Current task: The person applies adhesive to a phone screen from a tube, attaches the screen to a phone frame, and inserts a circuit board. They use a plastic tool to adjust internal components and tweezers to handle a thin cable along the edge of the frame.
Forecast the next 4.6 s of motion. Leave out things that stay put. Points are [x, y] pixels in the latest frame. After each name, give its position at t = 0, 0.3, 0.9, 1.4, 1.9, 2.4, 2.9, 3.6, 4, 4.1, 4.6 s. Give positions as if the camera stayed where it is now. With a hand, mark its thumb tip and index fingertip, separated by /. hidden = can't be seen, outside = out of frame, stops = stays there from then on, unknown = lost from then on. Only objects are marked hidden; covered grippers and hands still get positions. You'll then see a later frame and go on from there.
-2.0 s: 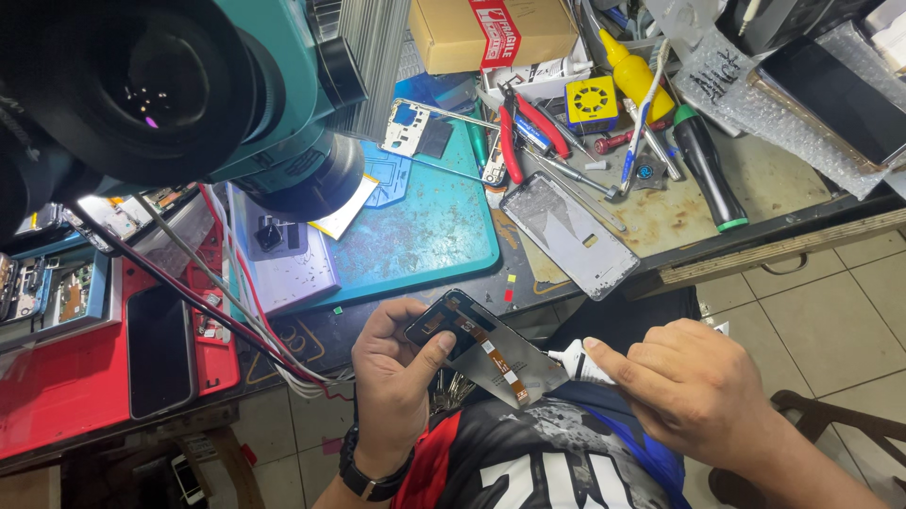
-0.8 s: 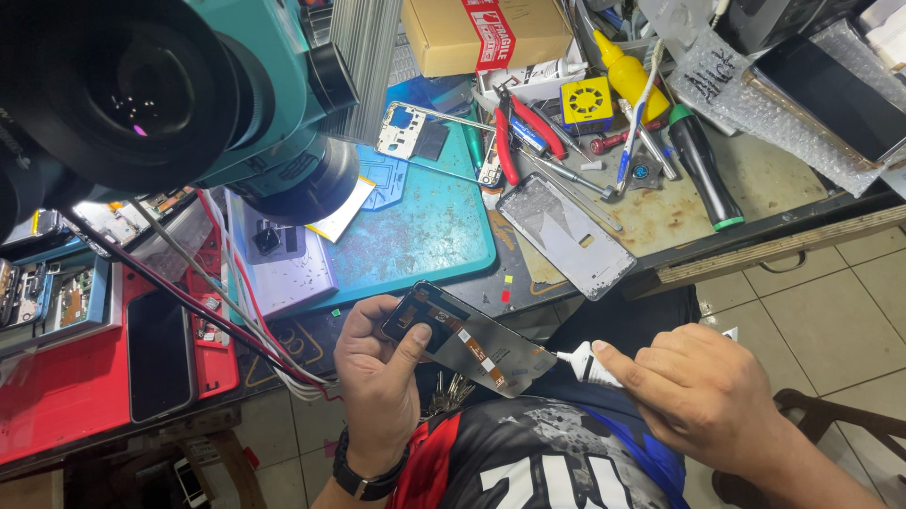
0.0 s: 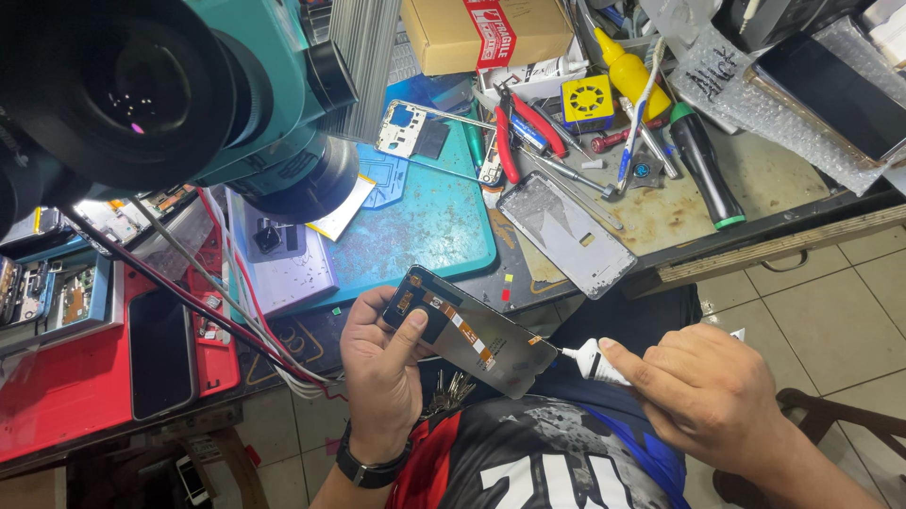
black and white adhesive tube: [612, 366] [613, 366] [612, 369] [612, 371] [709, 371] [794, 371] [757, 145] [734, 135] stops
phone screen with orange flex cable: [470, 332] [469, 330] [471, 329] [470, 330] [480, 303] [485, 323] [520, 348] [538, 331] [620, 361] [637, 370] [714, 394]
left hand: [418, 312]/[406, 293] [416, 311]/[406, 292] [417, 309]/[406, 291] [415, 308]/[404, 290] [406, 292]/[389, 270] [429, 311]/[411, 288] [473, 332]/[462, 289] [494, 323]/[483, 281] [541, 339]/[542, 308] [555, 346]/[557, 318] [594, 335]/[599, 304]
right hand: [646, 386]/[606, 340] [646, 389]/[608, 342] [646, 394]/[606, 346] [649, 391]/[612, 345] [694, 357]/[721, 329] [788, 339]/[821, 318] [751, 148]/[776, 119] [701, 307]/[670, 249] [604, 381]/[635, 297] [588, 390]/[639, 297] [652, 419]/[725, 316]

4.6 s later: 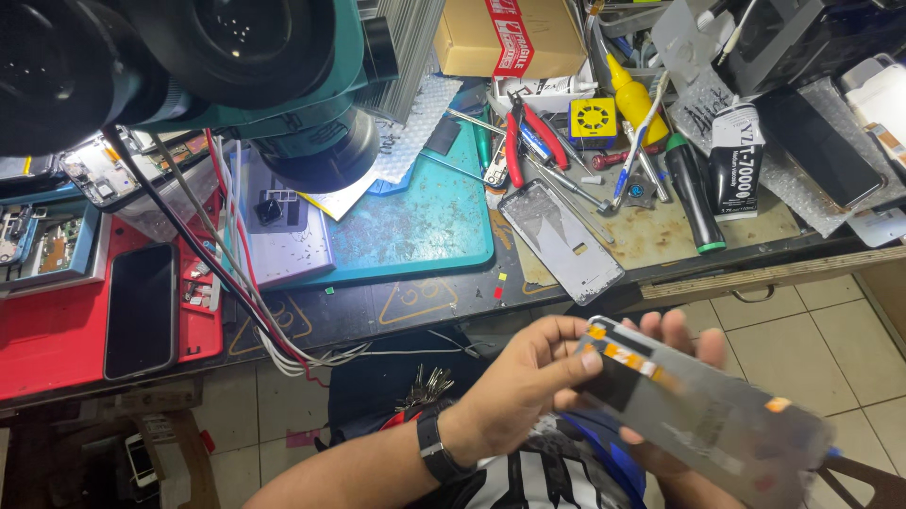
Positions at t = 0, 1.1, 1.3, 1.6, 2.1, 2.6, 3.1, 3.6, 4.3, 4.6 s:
phone screen with orange flex cable: [697, 410] [691, 315] [669, 284] [662, 274] [627, 265] [613, 271] [619, 314] [600, 321] [595, 324] [593, 333]
phone frame with circuit board: [561, 240] [572, 259] [581, 258] [598, 267] [608, 270] [604, 274] [596, 285] hidden hidden hidden
left hand: [588, 346]/[593, 318] [516, 247]/[559, 195] [536, 259]/[579, 195] [563, 280]/[619, 202] [588, 320]/[634, 221] [587, 329]/[626, 232] [581, 336]/[606, 244] [569, 315]/[578, 273] [558, 307]/[570, 278] [553, 307]/[568, 281]
right hand: [635, 432]/[709, 338] [654, 352]/[690, 284] [637, 341]/[678, 264] [628, 340]/[673, 265] [603, 344]/[644, 263] [599, 348]/[637, 264] [607, 355]/[645, 268] [601, 362]/[638, 283] [599, 370]/[632, 286] [594, 383]/[642, 290]

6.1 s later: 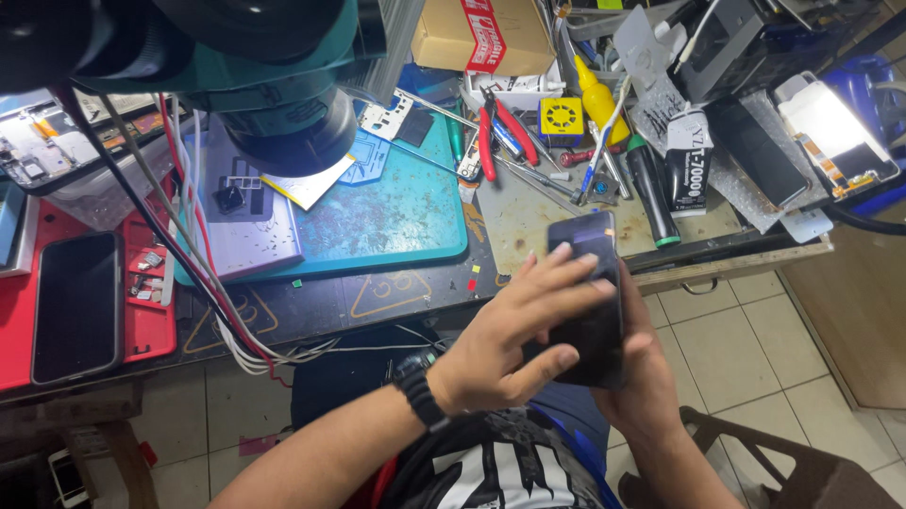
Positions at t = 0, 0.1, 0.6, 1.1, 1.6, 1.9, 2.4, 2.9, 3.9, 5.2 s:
phone frame with circuit board: hidden [582, 298] [520, 291] [474, 282] [472, 290] [481, 294] [523, 326] [537, 330] [534, 343] [547, 356]
left hand: [572, 350]/[593, 283] [564, 329]/[564, 266] [495, 297]/[513, 275] [444, 284]/[465, 265] [444, 292]/[466, 271] [453, 298]/[474, 276] [490, 325]/[507, 282] [522, 351]/[509, 302] [524, 356]/[498, 270] [531, 374]/[529, 346]
right hand: [641, 339]/[610, 267] [585, 360]/[624, 261] [675, 294]/[722, 275] [532, 299]/[603, 268] [552, 336]/[562, 324] [580, 330]/[573, 336] [590, 342]/[571, 295] [553, 353]/[546, 315] [531, 377]/[536, 334] [539, 365]/[537, 349]

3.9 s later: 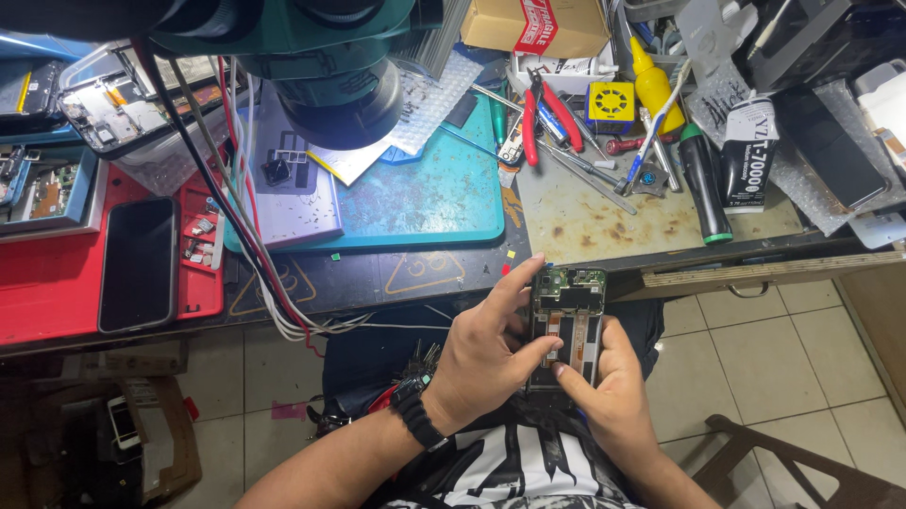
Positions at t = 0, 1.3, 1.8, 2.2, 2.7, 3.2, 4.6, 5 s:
phone frame with circuit board: [566, 329] [580, 344] [571, 345] [568, 343] [555, 349] [552, 353] [521, 332] [505, 234]
left hand: [556, 341]/[537, 251] [563, 360]/[563, 331] [553, 355]/[554, 336] [552, 354]/[552, 337] [538, 361]/[543, 344] [537, 363]/[538, 347] [477, 305]/[475, 284] [361, 251]/[375, 278]
right hand: [559, 364]/[568, 322] [569, 352]/[568, 337] [558, 354]/[562, 341] [557, 354]/[572, 355] [555, 367]/[591, 369] [554, 368]/[585, 371] [558, 370]/[550, 315] [532, 277]/[529, 222]

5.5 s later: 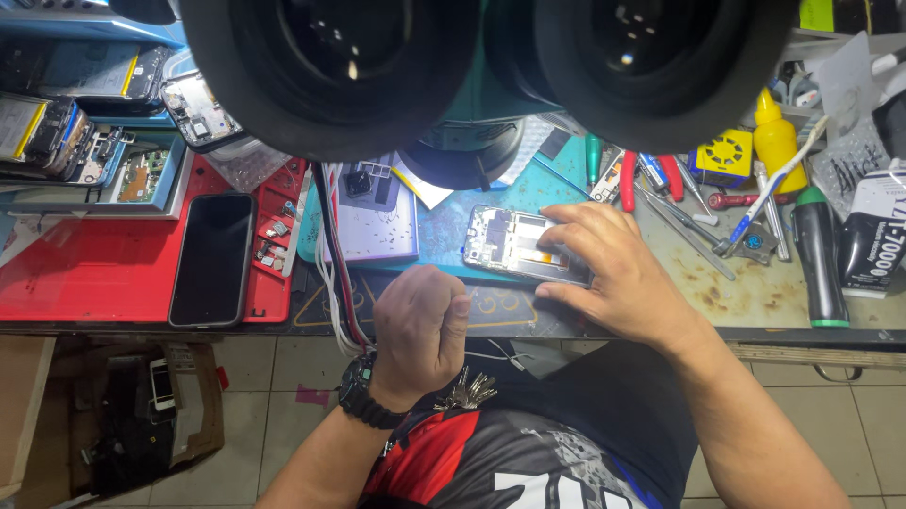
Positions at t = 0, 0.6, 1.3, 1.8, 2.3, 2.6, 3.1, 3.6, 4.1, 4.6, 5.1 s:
blue-edged open phone housing: [572, 160] [572, 160] [613, 130] [690, 224] [600, 439] [603, 451] [606, 450] [606, 448] [604, 451] [597, 452] [595, 448]
left hand: [465, 292]/[455, 305] [470, 313]/[451, 323] [464, 300]/[465, 296] [483, 351]/[470, 343] [529, 472]/[528, 352] [523, 477]/[523, 369] [518, 443]/[524, 373] [515, 425]/[526, 376] [515, 425]/[525, 378] [525, 474]/[529, 369] [530, 463]/[534, 397]
right hand: [541, 297]/[546, 243] [574, 202]/[601, 149] [626, 130]/[636, 132] [699, 300]/[776, 203] [630, 480]/[649, 391] [628, 492]/[649, 406] [638, 492]/[649, 412] [640, 486]/[644, 410] [640, 487]/[643, 413] [623, 506]/[647, 427] [629, 477]/[654, 467]

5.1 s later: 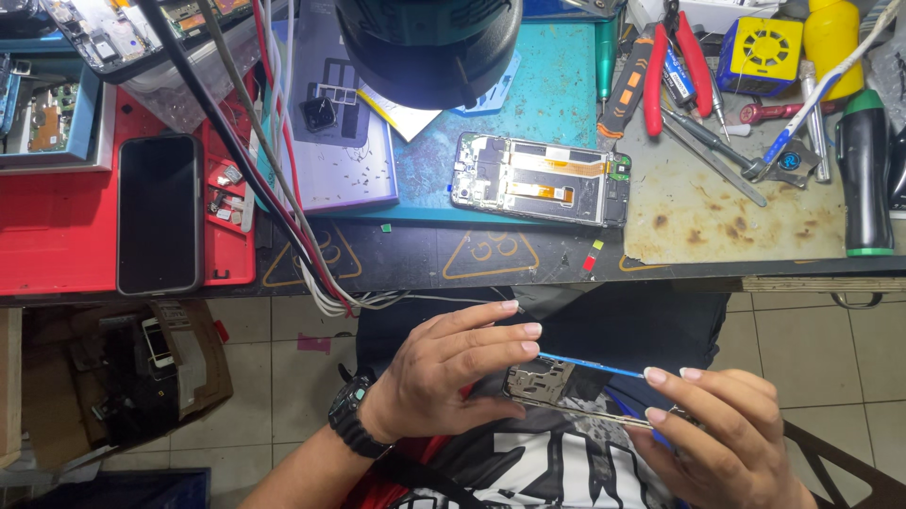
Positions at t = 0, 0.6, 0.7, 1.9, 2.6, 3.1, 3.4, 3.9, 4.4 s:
blue-edged open phone housing: [595, 392] [592, 404] [591, 418] [614, 449] [614, 457] [640, 422] [791, 283] [701, 160] [700, 160]
left hand: [525, 414]/[529, 348] [549, 384]/[550, 355] [548, 381]/[554, 360] [560, 418]/[563, 415] [562, 418]/[564, 414] [527, 321]/[532, 331] [626, 319]/[693, 295] [636, 263]/[712, 202] [634, 270]/[689, 191]
right hand: [630, 421]/[660, 415] [615, 445]/[640, 417] [619, 460]/[642, 413] [645, 482]/[646, 411] [646, 496]/[650, 420] [679, 457]/[687, 394] [806, 347]/[796, 296] [661, 244]/[740, 193] [796, 187]/[841, 155]

